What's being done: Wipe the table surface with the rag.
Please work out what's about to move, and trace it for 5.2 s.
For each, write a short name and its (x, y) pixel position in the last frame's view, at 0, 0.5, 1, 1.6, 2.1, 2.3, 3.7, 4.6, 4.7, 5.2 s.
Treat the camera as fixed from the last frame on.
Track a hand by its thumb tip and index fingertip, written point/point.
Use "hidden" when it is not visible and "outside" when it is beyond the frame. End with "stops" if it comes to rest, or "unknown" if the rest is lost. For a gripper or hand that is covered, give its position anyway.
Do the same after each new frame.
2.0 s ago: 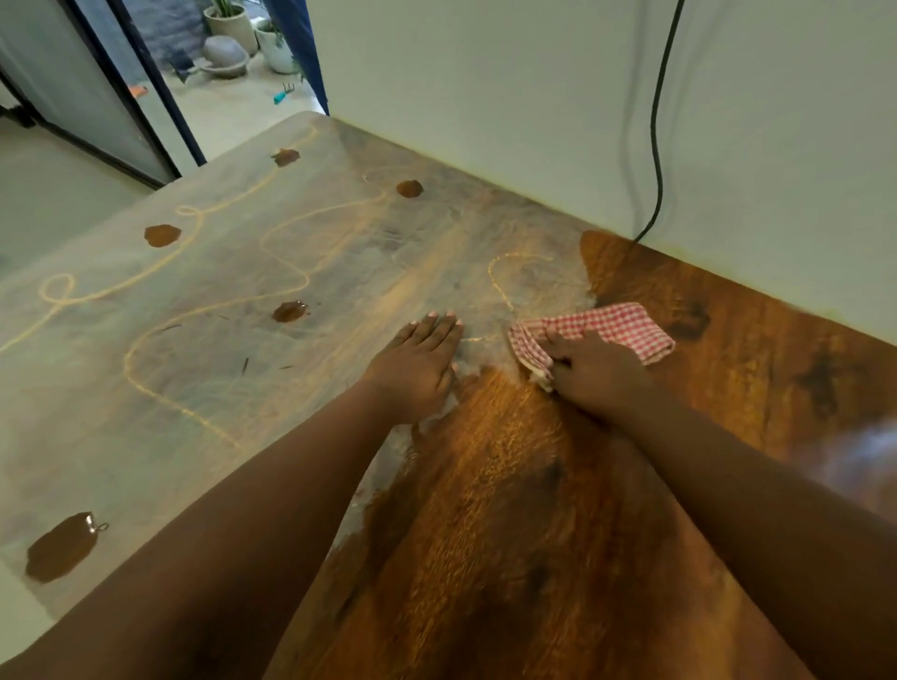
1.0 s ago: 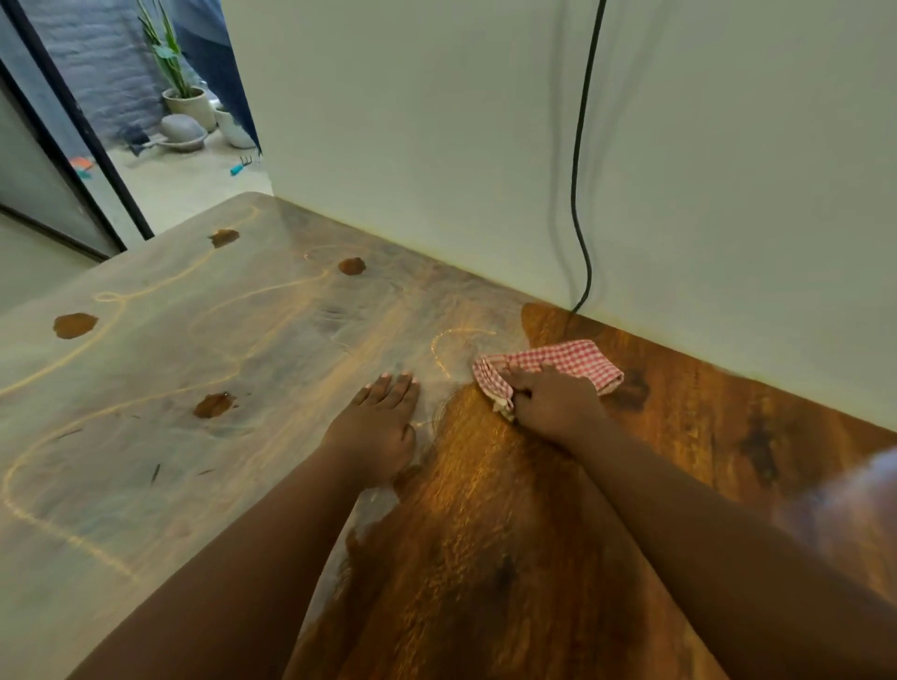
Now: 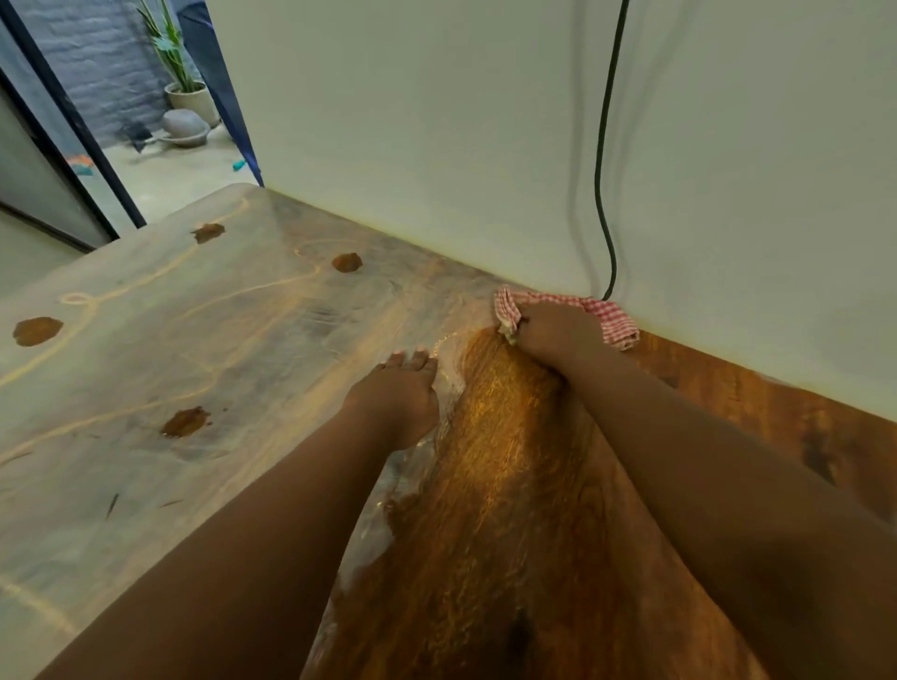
red and white checkered rag: (566, 310) (560, 300) (495, 292) (467, 269) (484, 270) (473, 285) (427, 402) (414, 435) (405, 452) (401, 469)
left hand: (430, 382)/(433, 348) (436, 365)/(435, 332) (437, 364)/(434, 331) (435, 367)/(434, 333) (435, 366)/(434, 333) (435, 365)/(434, 333) (338, 424)/(337, 386) (308, 484)/(316, 439) (307, 478)/(314, 442) (301, 476)/(313, 441)
right hand: (510, 319)/(515, 307) (499, 308)/(512, 290) (492, 304)/(498, 287) (462, 286)/(472, 278) (440, 289)/(441, 265) (436, 311)/(432, 283) (379, 453)/(364, 406) (353, 486)/(349, 430) (345, 514)/(336, 456) (328, 540)/(328, 472)

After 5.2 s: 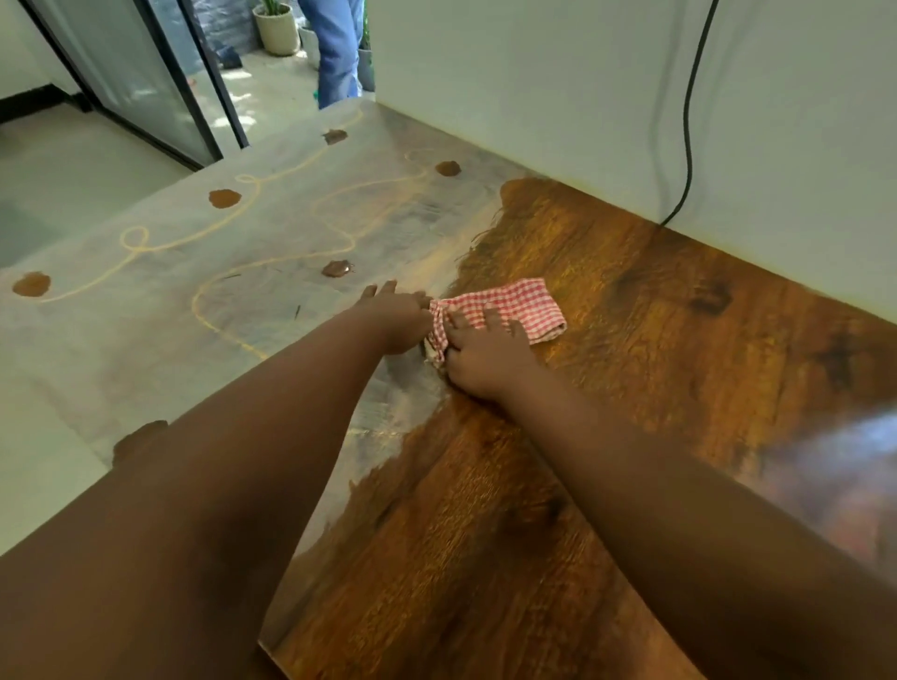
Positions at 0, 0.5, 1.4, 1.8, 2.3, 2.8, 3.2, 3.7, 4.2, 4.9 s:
red and white checkered rag: (496, 313) (482, 343) (437, 433) (375, 497) (322, 555) (282, 539) (256, 508) (246, 477) (241, 465) (307, 463)
left hand: (424, 308)/(427, 293) (413, 341)/(421, 306) (391, 344)/(407, 308) (389, 345)/(405, 311) (388, 346)/(405, 314) (335, 362)/(358, 325) (319, 374)/(343, 336) (319, 381)/(348, 339) (319, 370)/(354, 332) (322, 361)/(358, 334)
right hand: (442, 351)/(440, 313) (420, 372)/(427, 334) (384, 461)/(390, 410) (315, 544)/(323, 480) (240, 621)/(251, 558) (221, 590)/(212, 527) (188, 555)/(187, 494) (172, 512)/(191, 455) (167, 488)/(200, 441) (243, 483)/(278, 436)

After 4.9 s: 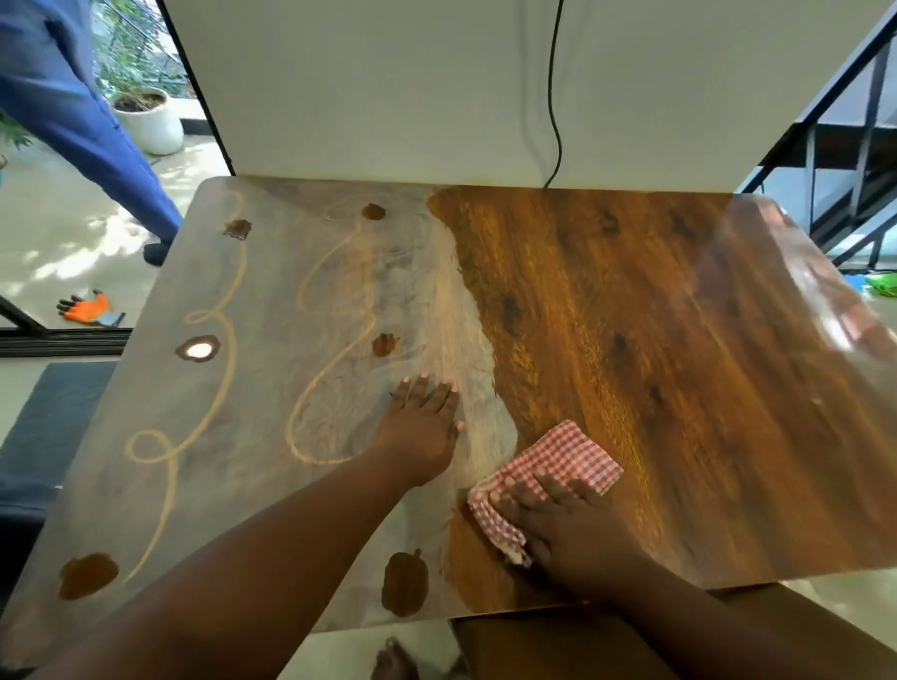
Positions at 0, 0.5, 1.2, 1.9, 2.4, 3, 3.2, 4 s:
red and white checkered rag: (542, 478) (546, 436) (516, 406) (515, 426) (516, 387) (500, 346) (504, 321) (482, 290)
left hand: (458, 416)/(453, 380) (459, 413)/(454, 378) (442, 372)/(444, 335) (439, 368)/(446, 335) (436, 344)/(436, 325) (431, 289)/(417, 255) (433, 291)/(419, 255) (421, 279)/(417, 250)
right hand: (516, 526)/(492, 485) (513, 484)/(492, 441) (470, 440)/(464, 399) (473, 467)/(469, 424) (479, 427)/(466, 391) (466, 378)/(457, 344) (464, 335)/(464, 307) (452, 315)/(445, 290)

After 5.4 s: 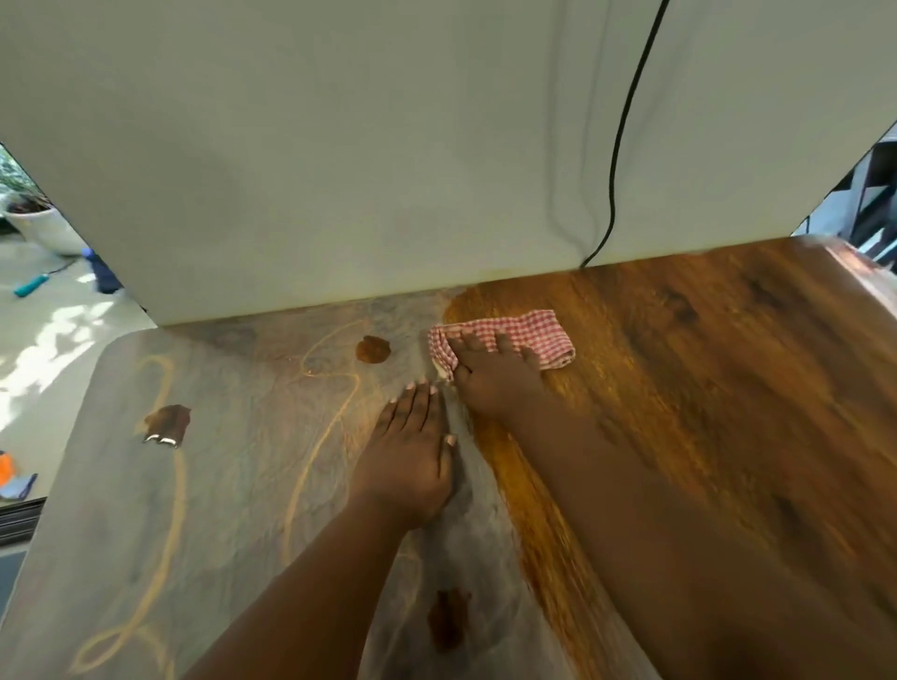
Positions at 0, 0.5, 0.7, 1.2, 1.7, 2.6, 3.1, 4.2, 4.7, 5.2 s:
red and white checkered rag: (502, 339) (481, 300) (474, 310) (467, 299) (455, 299) (432, 303) (419, 304) (430, 338) (428, 381) (462, 400)
left hand: (452, 431)/(433, 379) (450, 427)/(431, 374) (450, 425)/(432, 375) (451, 424)/(432, 374) (452, 423)/(433, 372) (453, 434)/(442, 382) (448, 427)/(432, 379) (409, 407)/(356, 360) (366, 452)/(336, 401) (370, 445)/(349, 406)
right hand: (454, 363)/(449, 332) (437, 314)/(433, 287) (441, 332)/(428, 308) (434, 320)/(422, 297) (418, 322)/(409, 298) (374, 327)/(395, 292) (361, 331)/(366, 298) (391, 376)/(378, 346) (378, 429)/(369, 382) (405, 437)/(401, 391)

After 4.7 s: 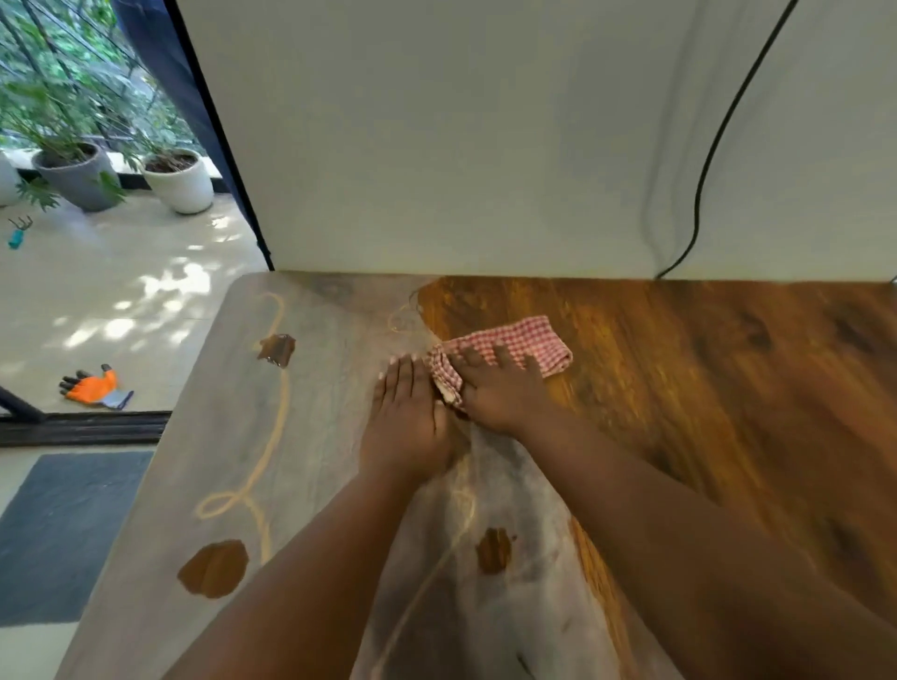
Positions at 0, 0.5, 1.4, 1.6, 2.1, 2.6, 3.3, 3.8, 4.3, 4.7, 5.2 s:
red and white checkered rag: (499, 353) (529, 375) (580, 485) (536, 530) (564, 615) outside outside outside outside outside outside
left hand: (439, 401)/(417, 355) (442, 397)/(426, 362) (444, 402)/(430, 365) (443, 404)/(431, 366) (446, 410)/(438, 362) (479, 543)/(469, 476) (441, 666)/(421, 580) outside/(411, 667) outside/(406, 679) stops
right hand: (449, 387)/(446, 346) (473, 397)/(473, 359) (524, 514)/(514, 461) (475, 572)/(466, 507) (500, 669)/(486, 584) outside/(508, 645) outside outside outside outside outside

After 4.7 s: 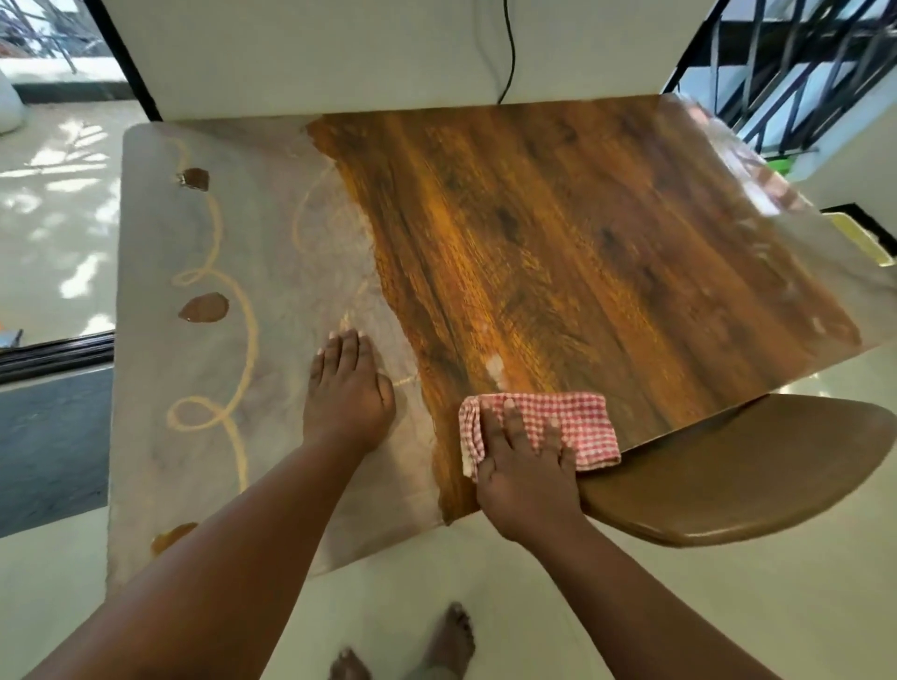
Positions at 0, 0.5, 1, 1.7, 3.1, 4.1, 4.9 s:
red and white checkered rag: (540, 429) (526, 369) (520, 369) (448, 459) (463, 419) (394, 409) (428, 309)
left hand: (377, 370)/(358, 330) (379, 369)/(358, 329) (379, 369)/(357, 329) (378, 368)/(358, 331) (349, 392)/(340, 342) (333, 323)/(327, 288) (325, 270)/(306, 239)
right hand: (481, 452)/(489, 401) (471, 390)/(478, 349) (464, 392)/(467, 351) (403, 521)/(387, 466) (420, 466)/(407, 416) (364, 483)/(351, 456) (378, 336)/(381, 302)

